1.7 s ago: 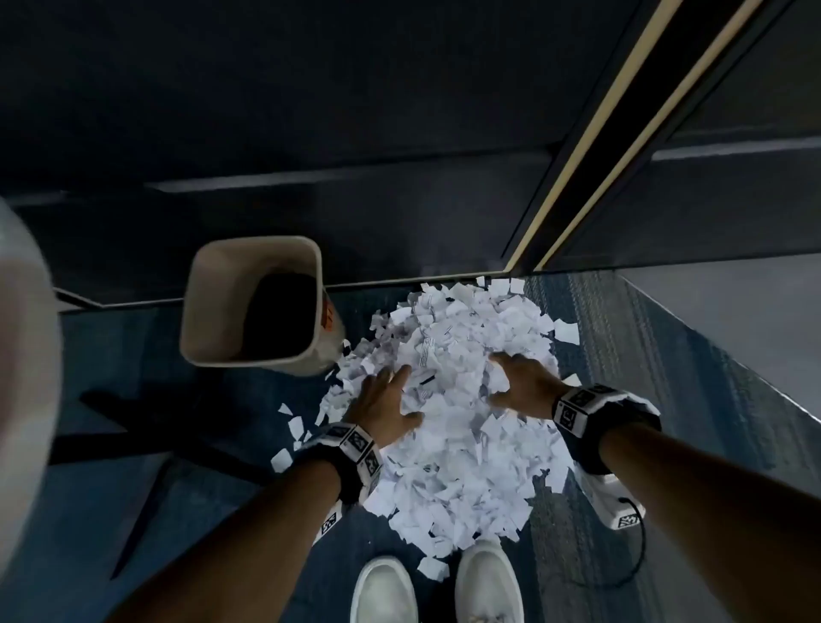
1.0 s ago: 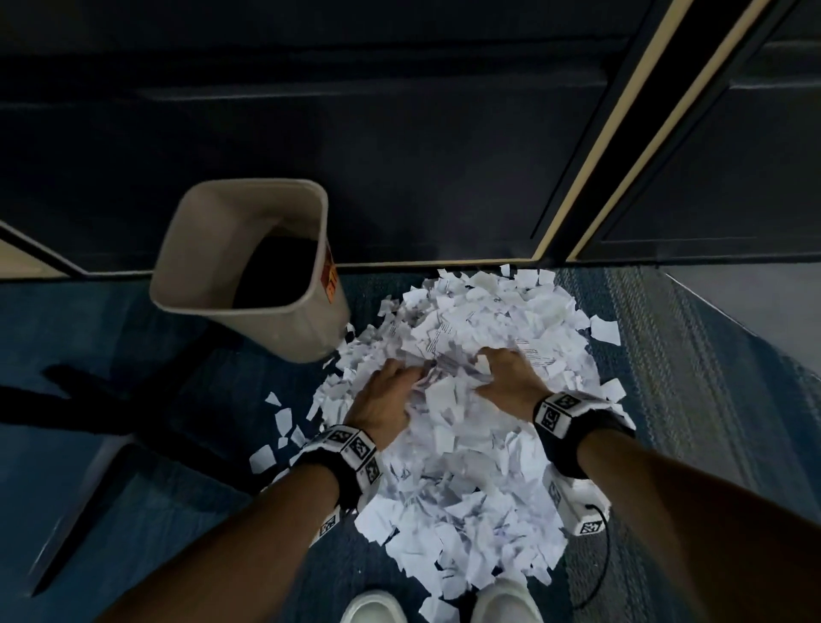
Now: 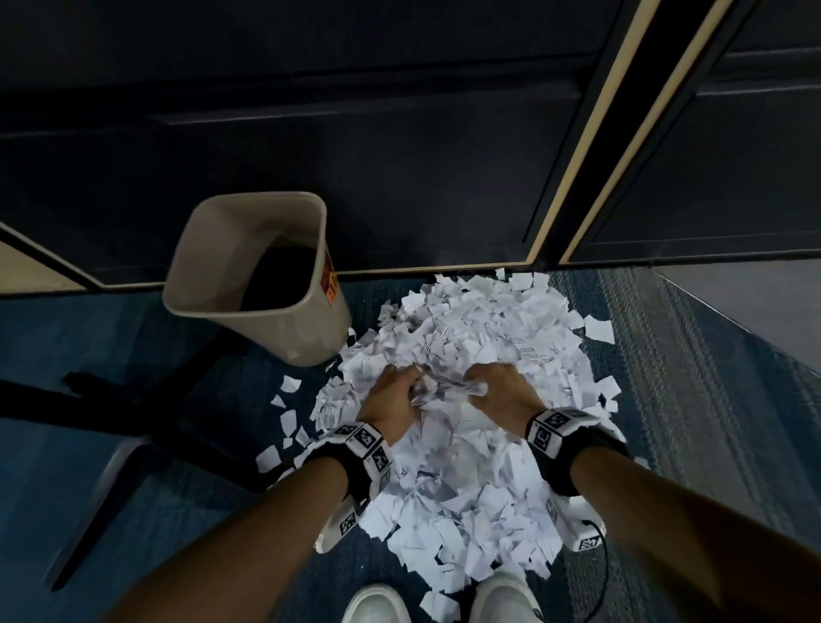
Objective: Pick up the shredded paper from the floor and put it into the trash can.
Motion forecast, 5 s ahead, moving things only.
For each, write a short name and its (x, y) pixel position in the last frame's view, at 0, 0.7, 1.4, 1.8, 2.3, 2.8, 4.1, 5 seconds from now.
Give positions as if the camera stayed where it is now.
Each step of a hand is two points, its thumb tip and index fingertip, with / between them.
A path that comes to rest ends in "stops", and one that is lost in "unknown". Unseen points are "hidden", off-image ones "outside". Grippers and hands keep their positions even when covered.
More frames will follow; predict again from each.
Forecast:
bunch of shredded white paper: (443, 396) (440, 237) (250, 293) hidden hidden hidden hidden hidden
bunch of shredded white paper: hidden hidden hidden hidden hidden hidden (395, 384) (403, 314)
left hand: (418, 408)/(424, 378) (317, 293)/(316, 267) (214, 278)/(219, 245) (289, 355)/(299, 357) (294, 407)/(283, 386) (266, 383)/(265, 376) (390, 405)/(378, 394) (346, 333)/(343, 309)
right hand: (474, 396)/(467, 383) (461, 272)/(468, 267) (278, 242)/(266, 226) (389, 329)/(392, 333) (442, 382)/(442, 372) (444, 341)/(439, 336) (397, 412)/(399, 372) (439, 322)/(444, 307)

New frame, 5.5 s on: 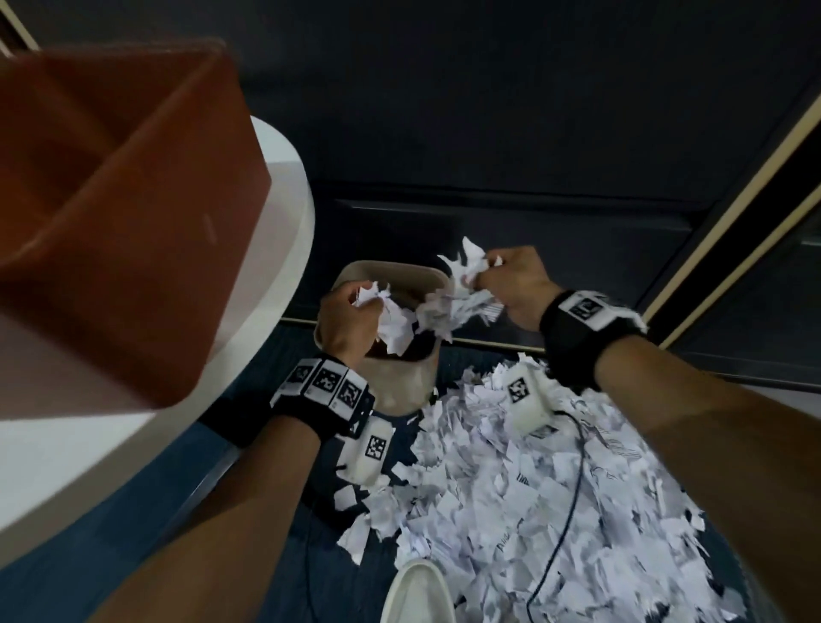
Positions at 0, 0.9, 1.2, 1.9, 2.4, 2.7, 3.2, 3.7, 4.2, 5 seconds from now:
bunch of shredded white paper: (434, 306) (393, 344) (393, 344) (393, 344) hidden hidden hidden hidden hidden hidden
bunch of shredded white paper: hidden hidden (517, 416) (518, 428) (520, 373) (449, 309) (402, 325) (384, 345) stops
left hand: (382, 299)/(376, 285) (478, 409)/(482, 410) (501, 435)/(465, 391) (484, 439)/(493, 429) (481, 375)/(483, 360) (405, 301)/(402, 283) (376, 313)/(376, 290) (412, 419)/(419, 416) (460, 433)/(418, 411) (476, 443)/(480, 437)
right hand: (469, 297)/(471, 286) (547, 409)/(545, 412) (556, 436)/(583, 406) (560, 448)/(560, 422) (557, 395)/(561, 384) (478, 319)/(489, 312) (400, 298)/(403, 295) (487, 396)/(485, 399) (547, 433)/(578, 404) (546, 452)/(540, 442)

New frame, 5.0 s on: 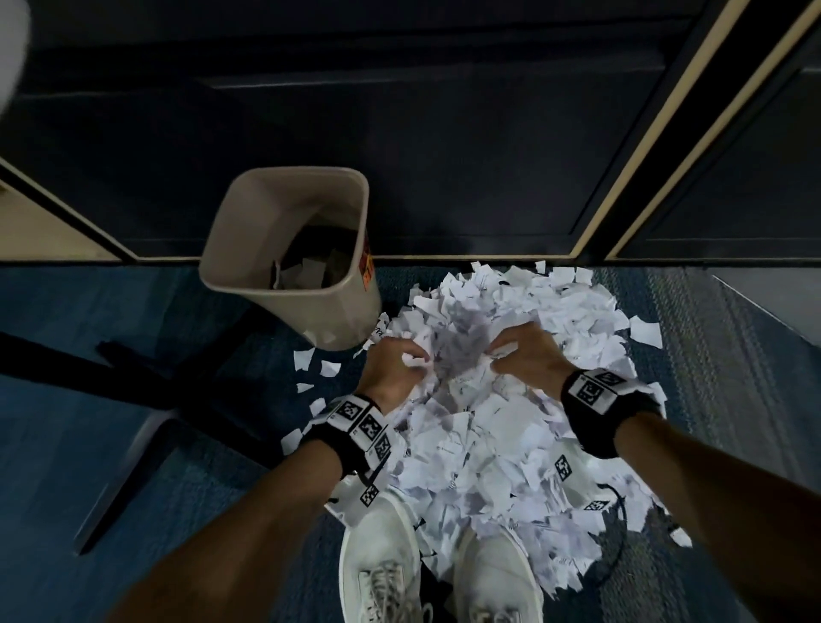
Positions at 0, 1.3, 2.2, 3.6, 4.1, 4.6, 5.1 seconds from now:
bunch of shredded white paper: (458, 356) hidden (298, 263) hidden hidden hidden hidden
bunch of shredded white paper: hidden hidden (484, 314) (315, 235) (311, 268) stops
left hand: (422, 369)/(426, 362) (323, 249)/(334, 236) (457, 320)/(418, 298) (291, 222)/(280, 194) (388, 323)/(395, 318) (489, 423)/(458, 340) (467, 387)/(471, 383)
right hand: (498, 368)/(491, 358) (367, 236)/(357, 215) (506, 309)/(548, 288) (294, 217)/(311, 202) (453, 306)/(447, 307) (524, 375)/(566, 335) (514, 382)/(520, 358)

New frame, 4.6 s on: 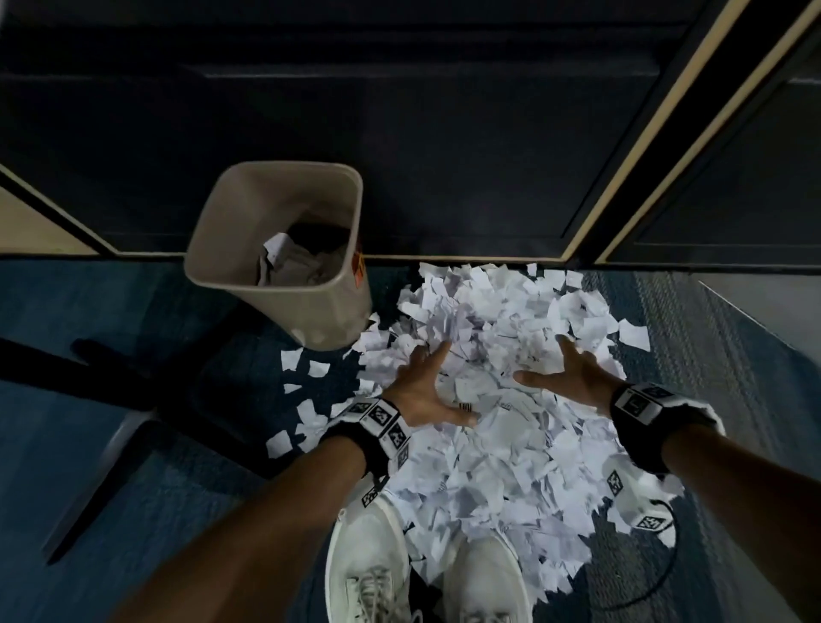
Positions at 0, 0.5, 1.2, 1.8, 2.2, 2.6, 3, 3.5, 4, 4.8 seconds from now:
bunch of shredded white paper: (491, 379) (484, 376) (418, 255) (303, 231) (305, 255) (305, 255) (305, 255) (305, 255) hidden hidden
bunch of shredded white paper: hidden hidden hidden hidden hidden (454, 393) (452, 403) (453, 369) (401, 256) (305, 248)
left hand: (481, 424)/(449, 339) (458, 388)/(462, 383) (363, 238)/(365, 218) (243, 208)/(245, 189) (338, 327)/(347, 323) (446, 441)/(422, 374) (453, 458)/(448, 394) (418, 378)/(405, 353) (352, 230)/(335, 212) (251, 211)/(258, 191)
right hand: (516, 376)/(557, 335) (505, 383)/(511, 358) (441, 272)/(444, 252) (284, 194)/(307, 161) (382, 259)/(380, 257) (479, 381)/(467, 347) (453, 431)/(453, 362) (496, 377)/(490, 361) (454, 256)/(459, 227) (330, 205)/(324, 183)

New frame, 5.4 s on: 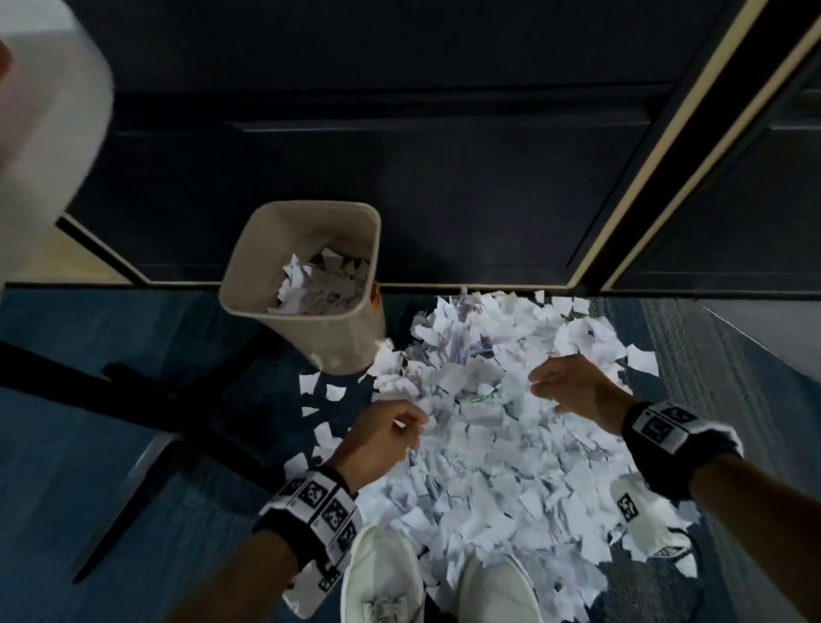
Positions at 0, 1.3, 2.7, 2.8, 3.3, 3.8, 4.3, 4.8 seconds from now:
bunch of shredded white paper: hidden (481, 363) (319, 284) (319, 284) (319, 284) (319, 284) (319, 284) hidden
bunch of shredded white paper: hidden hidden hidden hidden (487, 348) (469, 357) (459, 296) (327, 249)
left hand: (415, 424)/(425, 428) (436, 374)/(432, 359) (417, 354)/(423, 343) (425, 364)/(426, 347) (476, 363)/(436, 321) (444, 370)/(445, 354) (414, 309)/(411, 287) (290, 246)/(296, 220)
right hand: (532, 392)/(531, 388) (530, 374)/(535, 361) (481, 311)/(480, 315) (511, 338)/(511, 342) (502, 353)/(543, 324) (498, 369)/(511, 345) (490, 296)/(506, 280) (309, 232)/(327, 228)

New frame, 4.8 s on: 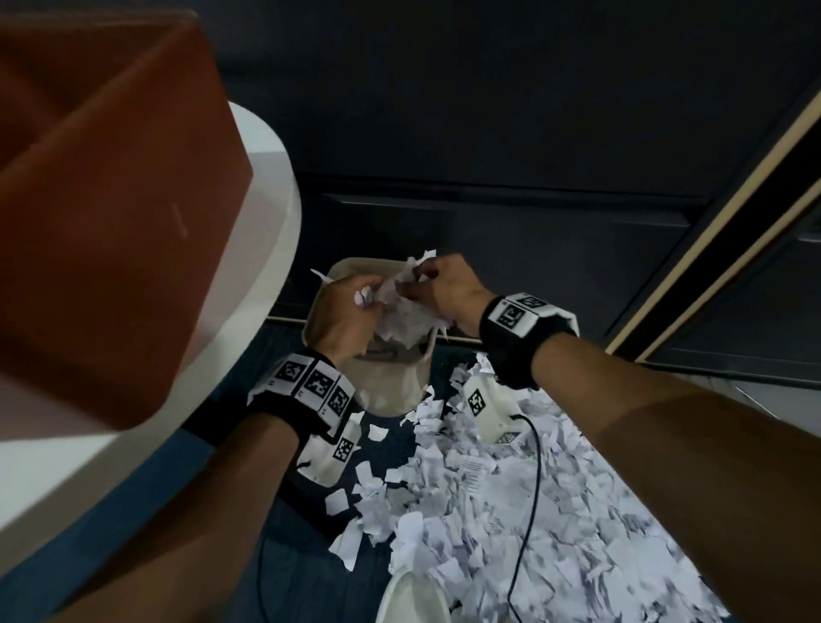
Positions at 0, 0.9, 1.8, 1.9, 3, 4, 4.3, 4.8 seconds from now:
bunch of shredded white paper: (402, 306) (376, 331) (376, 331) (376, 331) (376, 331) hidden hidden hidden
bunch of shredded white paper: hidden hidden (511, 455) (513, 443) (524, 411) (388, 317) (376, 327) (376, 327)
left hand: (379, 303)/(386, 281) (475, 447)/(481, 437) (463, 454)/(473, 446) (458, 437)/(467, 426) (497, 415)/(493, 408) (374, 305)/(378, 281) (440, 350)/(451, 346) (469, 420)/(445, 397)
right hand: (395, 292)/(409, 290) (531, 455)/(535, 450) (576, 491)/(571, 457) (583, 466)/(577, 434) (575, 422)/(578, 412) (410, 298)/(411, 287) (478, 321)/(472, 319) (571, 424)/(581, 414)

